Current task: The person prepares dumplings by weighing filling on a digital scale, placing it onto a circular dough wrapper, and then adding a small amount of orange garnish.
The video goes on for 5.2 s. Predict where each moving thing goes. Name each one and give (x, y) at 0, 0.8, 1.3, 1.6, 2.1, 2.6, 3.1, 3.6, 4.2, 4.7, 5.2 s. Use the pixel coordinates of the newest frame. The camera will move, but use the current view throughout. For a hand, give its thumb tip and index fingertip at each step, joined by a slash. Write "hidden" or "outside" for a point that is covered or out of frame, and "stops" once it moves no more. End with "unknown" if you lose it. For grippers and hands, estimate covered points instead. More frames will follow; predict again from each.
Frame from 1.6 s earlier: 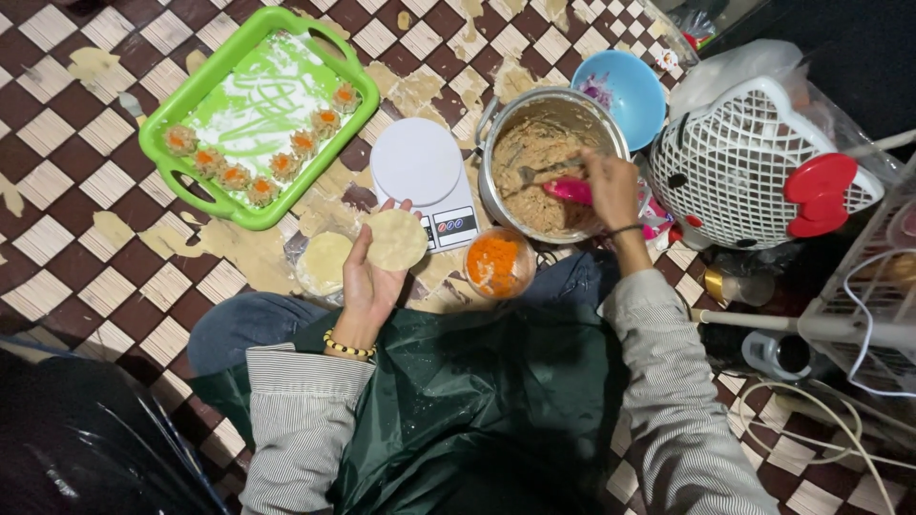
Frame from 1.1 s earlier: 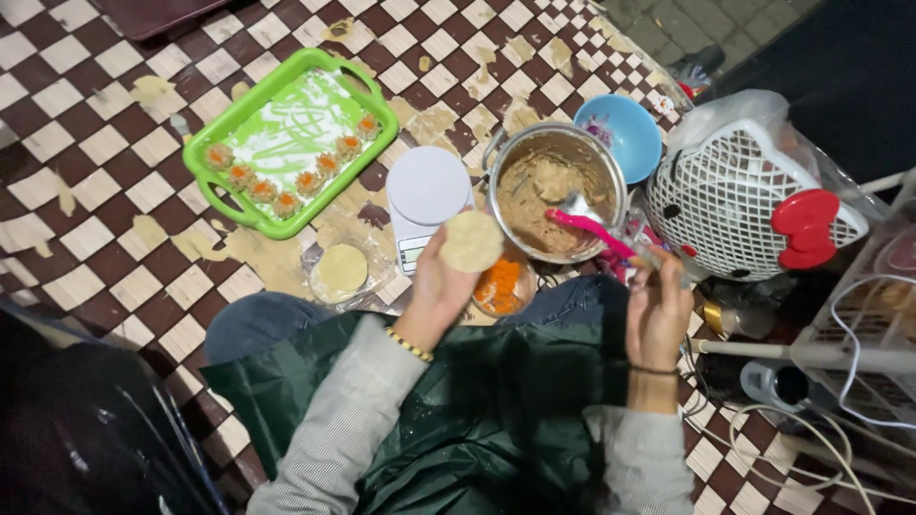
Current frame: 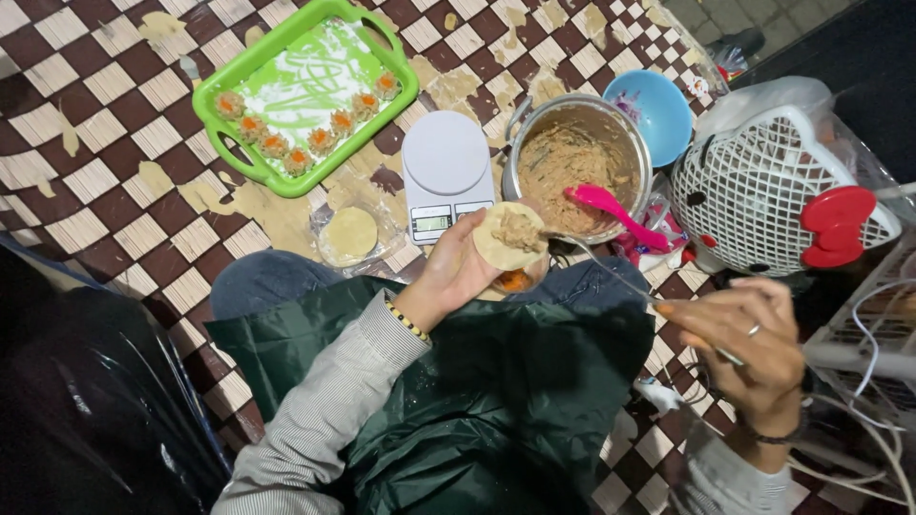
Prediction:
metal fork: (630, 288) (622, 273) (617, 257) (606, 249) (646, 276) (645, 271) (645, 274) (646, 274) (570, 173) (563, 168) (615, 177)
round dough wrapper (dumpling): (510, 236) (500, 249) (497, 240) (488, 223) (446, 164) (451, 151) (451, 151) (451, 151) (443, 156) stops
left hand: (485, 212)/(523, 208) (485, 219)/(529, 218) (481, 213)/(519, 208) (462, 191)/(500, 193) (428, 139)/(446, 147) (421, 134)/(427, 139) (334, 125)/(342, 123) (339, 131)/(352, 127) (426, 178)/(426, 166) (427, 176)/(433, 173) (394, 173)/(407, 164)
right hand: (686, 343)/(674, 318) (695, 302)/(671, 289) (690, 280)/(664, 276) (681, 276)/(658, 268) (699, 306)/(684, 295) (702, 302)/(685, 292) (699, 304)/(683, 297) (699, 303)/(685, 292) (580, 179)/(578, 175) (582, 164)/(570, 168) (647, 185)/(632, 176)

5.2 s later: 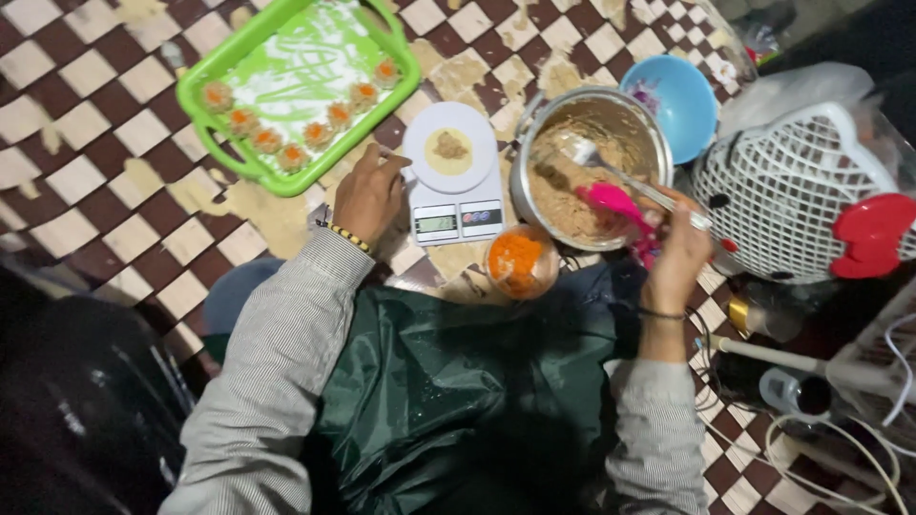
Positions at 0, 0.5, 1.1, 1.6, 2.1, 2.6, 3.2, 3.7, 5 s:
metal fork: (640, 187) (484, 169) (479, 190) (483, 188) (594, 225) (603, 239) (585, 232) stops
left hand: (397, 181)/(410, 171) (378, 186)/(379, 175) (380, 186)/(379, 170) (381, 186)/(378, 172) (380, 185)/(376, 174) (382, 185)/(377, 174) (387, 186)/(382, 170) (387, 190)/(382, 171) (376, 183)/(396, 189)
right hand: (677, 201)/(660, 188) (503, 196)/(497, 180) (497, 222)/(491, 208) (501, 216)/(495, 202) (620, 271)/(613, 250) (619, 270)/(613, 257) (504, 249)/(497, 231) (480, 163)/(486, 156) (468, 165)/(464, 159)

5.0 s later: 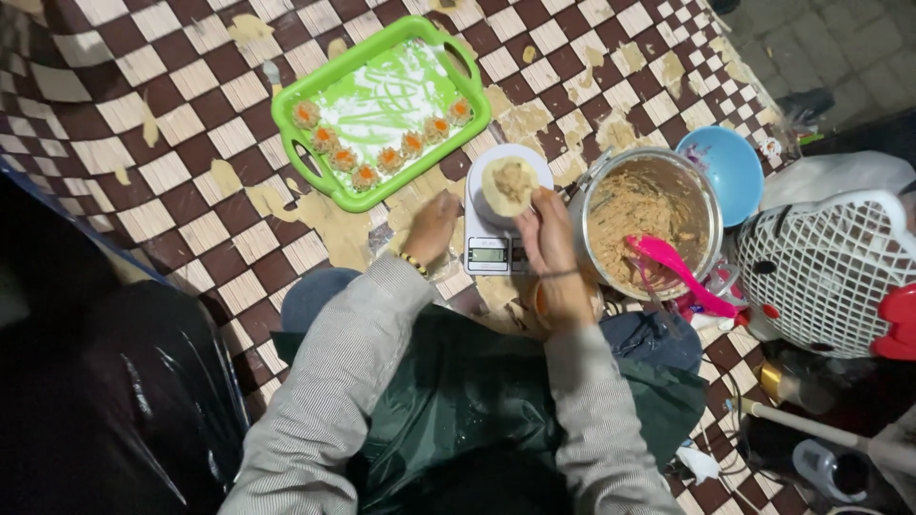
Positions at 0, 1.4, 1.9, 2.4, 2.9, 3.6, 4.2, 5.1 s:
round dough wrapper (dumpling): (508, 186) (579, 296) (585, 307) (589, 307) (586, 306) (591, 309) stops
left hand: (451, 198)/(464, 207) (512, 247)/(593, 218) (517, 241)/(616, 225) (543, 236)/(634, 227) (543, 231)/(632, 224) (544, 224)/(625, 220) (552, 223)/(630, 214) (523, 226)/(603, 205)
right hand: (538, 193)/(535, 187) (614, 308)/(616, 299) (621, 312)/(625, 309) (623, 317)/(620, 310) (618, 318)/(614, 312) (602, 327)/(607, 325) (610, 325)/(609, 313) (613, 316)/(615, 322)

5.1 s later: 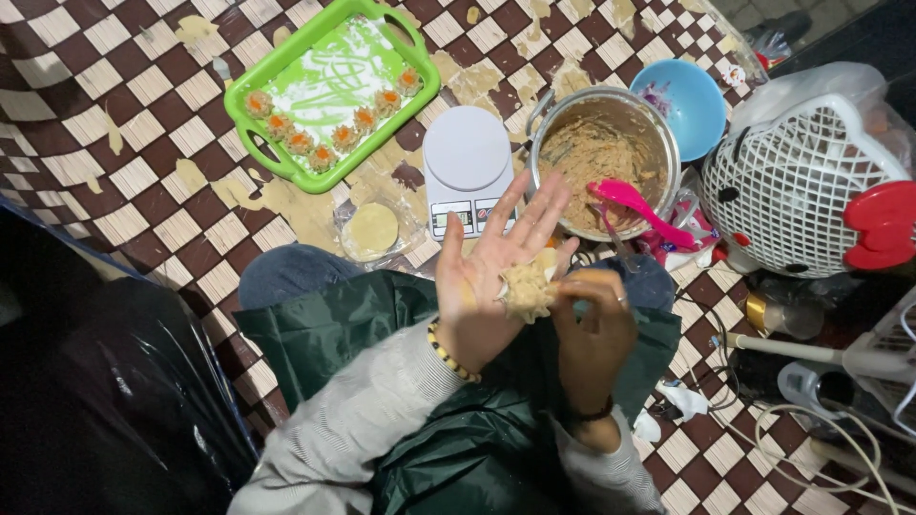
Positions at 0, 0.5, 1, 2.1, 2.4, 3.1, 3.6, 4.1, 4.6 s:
round dough wrapper (dumpling): (527, 288) (516, 290) (516, 297) (527, 287) (516, 269) (384, 187) (389, 191) (429, 202) (432, 209)
left hand: (453, 207)/(530, 175) (459, 197)/(540, 165) (485, 187)/(568, 172) (495, 172)/(577, 163) (470, 182)/(544, 174) (322, 152)/(370, 115) (327, 153)/(378, 118) (370, 159)/(423, 132) (380, 159)/(436, 136)
right hand: (556, 286)/(558, 291) (546, 285)/(549, 286) (550, 284)/(551, 279) (479, 296)/(589, 214) (485, 300)/(597, 201) (521, 250)/(521, 246) (523, 250)/(523, 249) (510, 220)/(513, 212) (439, 215)/(434, 206)

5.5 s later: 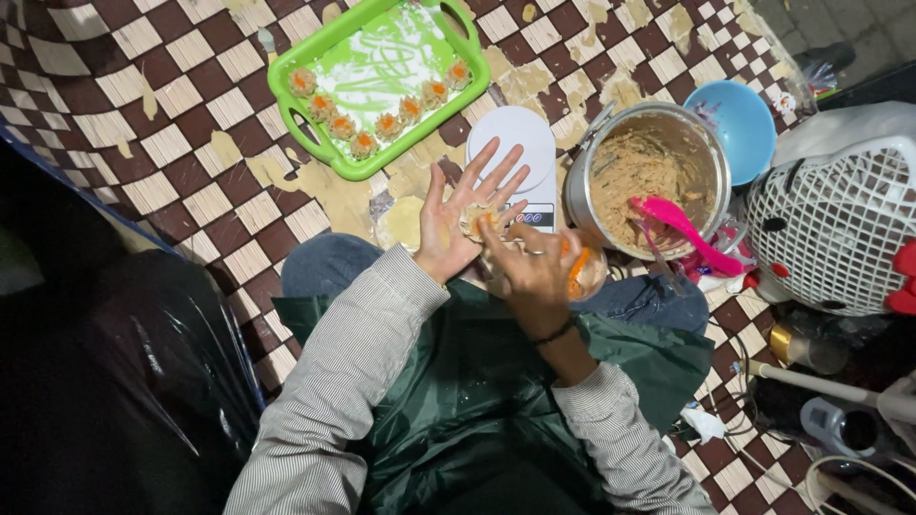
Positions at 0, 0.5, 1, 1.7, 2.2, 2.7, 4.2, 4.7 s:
round dough wrapper (dumpling): (479, 223) (477, 224) (482, 230) (511, 264) (567, 261) (441, 164) (360, 121) (368, 115)
left hand: (427, 162)/(494, 139) (428, 162)/(494, 138) (434, 166)/(500, 144) (472, 186)/(543, 172) (523, 217)/(562, 221) (419, 143)/(447, 151) (347, 107)/(364, 111) (382, 115)/(397, 101)
right hand: (514, 248)/(480, 225) (521, 244)/(485, 220) (502, 245)/(480, 218) (467, 286)/(572, 200) (514, 256)/(632, 203) (527, 307)/(615, 221) (530, 312)/(580, 273) (452, 247)/(442, 236)

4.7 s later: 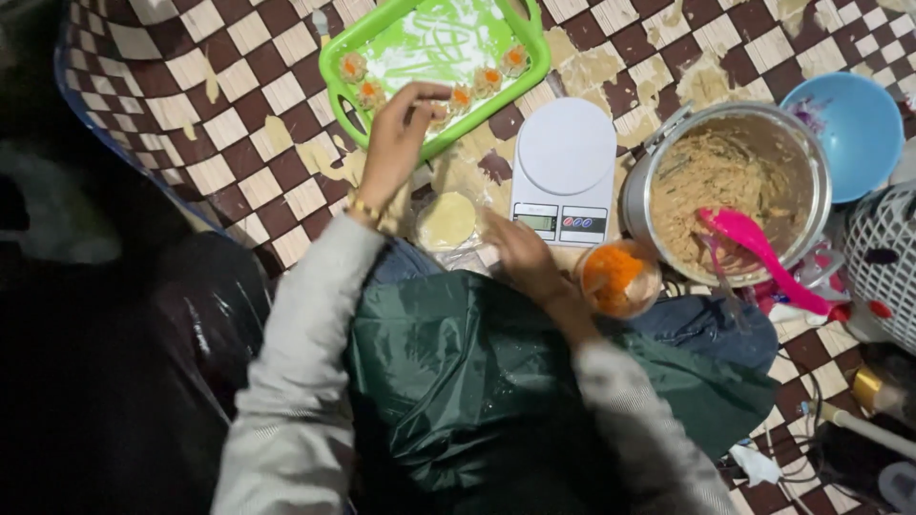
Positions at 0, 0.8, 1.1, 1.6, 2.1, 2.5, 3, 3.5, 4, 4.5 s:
metal fork: (720, 272) (720, 272) (720, 272) (720, 272) (742, 258) (726, 198) (704, 211) (734, 230) (728, 244) (752, 294)
round dough wrapper: (449, 217) (439, 234) (467, 218) (510, 205) (519, 204) (514, 200) (512, 205) (509, 214) (510, 219) (614, 275)
left hand: (429, 107)/(446, 92) (385, 159)/(397, 142) (418, 182)/(444, 178) (472, 176)/(496, 144) (478, 183)/(498, 148) (477, 182)/(496, 149) (477, 182)/(497, 150) (474, 189)/(497, 157) (476, 192)/(498, 160) (574, 222)/(611, 205)
right hand: (495, 247)/(485, 235) (475, 215)/(468, 181) (505, 194)/(509, 155) (679, 323)/(739, 295) (739, 259)/(742, 247) (739, 177)/(733, 182) (718, 197)/(710, 208) (777, 225)/(748, 244) (799, 239)/(768, 249) (802, 357)/(789, 335)

